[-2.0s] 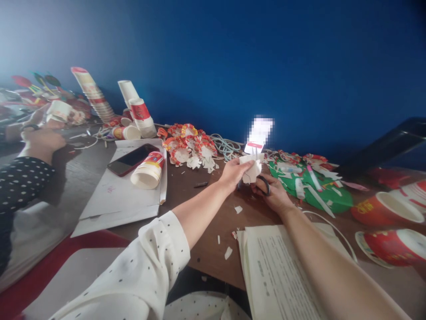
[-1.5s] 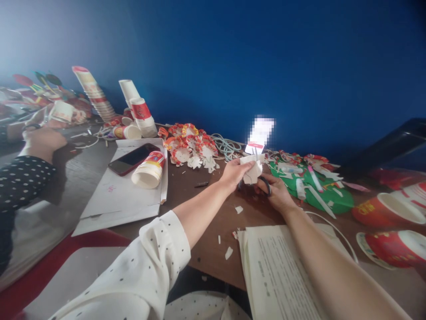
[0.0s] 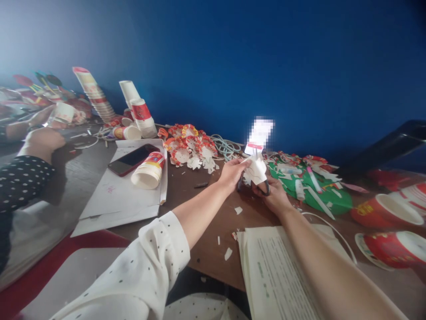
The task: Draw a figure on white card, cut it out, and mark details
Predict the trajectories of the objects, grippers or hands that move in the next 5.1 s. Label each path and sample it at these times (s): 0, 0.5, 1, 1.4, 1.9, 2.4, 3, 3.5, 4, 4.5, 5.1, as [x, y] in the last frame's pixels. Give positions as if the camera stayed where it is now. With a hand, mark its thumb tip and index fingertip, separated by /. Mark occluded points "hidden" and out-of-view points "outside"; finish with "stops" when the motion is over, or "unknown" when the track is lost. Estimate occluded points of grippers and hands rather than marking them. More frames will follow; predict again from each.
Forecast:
white card piece: [256, 170] [257, 169] [258, 169] [258, 169] [258, 170] [256, 169] [252, 170] [249, 170] [247, 170] [247, 169] [245, 167]

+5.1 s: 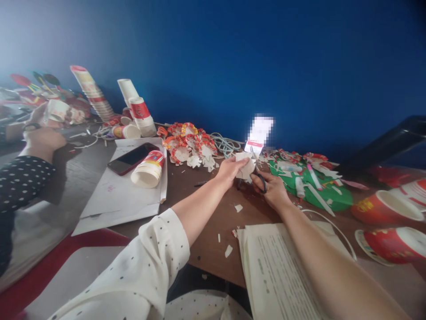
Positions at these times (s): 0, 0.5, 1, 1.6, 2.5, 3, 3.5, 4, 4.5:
right hand: [249, 173]/[257, 186] [249, 174]/[246, 173] stops

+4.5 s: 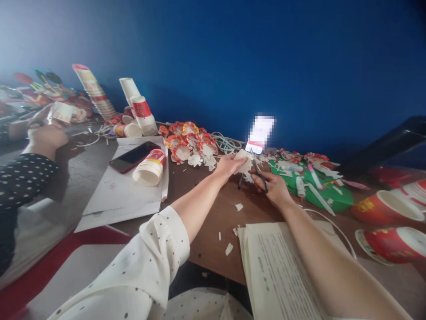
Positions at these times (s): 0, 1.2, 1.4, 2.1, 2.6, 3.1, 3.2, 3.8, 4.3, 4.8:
white card piece: [244, 161] [254, 153] [254, 153] [248, 153] [243, 152] [248, 151] stops
black-handled scissors: [258, 172] [267, 169] [266, 168] [262, 169] [257, 169] [264, 168] stops
left hand: [249, 156]/[246, 158] [252, 162]/[250, 163] [253, 159]/[248, 163] [257, 155]/[251, 163] [258, 152]/[253, 159] [262, 152]/[255, 158] [261, 153]/[254, 158] [261, 156]/[256, 156] stops
right hand: [250, 174]/[248, 174] [260, 167]/[256, 166] [259, 168]/[255, 168] [254, 168]/[250, 169] [251, 170]/[246, 169] [258, 169]/[253, 168] stops

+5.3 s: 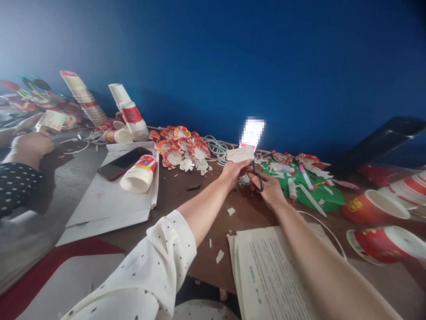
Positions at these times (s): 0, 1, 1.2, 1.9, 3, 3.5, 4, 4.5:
white card piece: [240, 155] [242, 153] [245, 150] [244, 152] [247, 150] stops

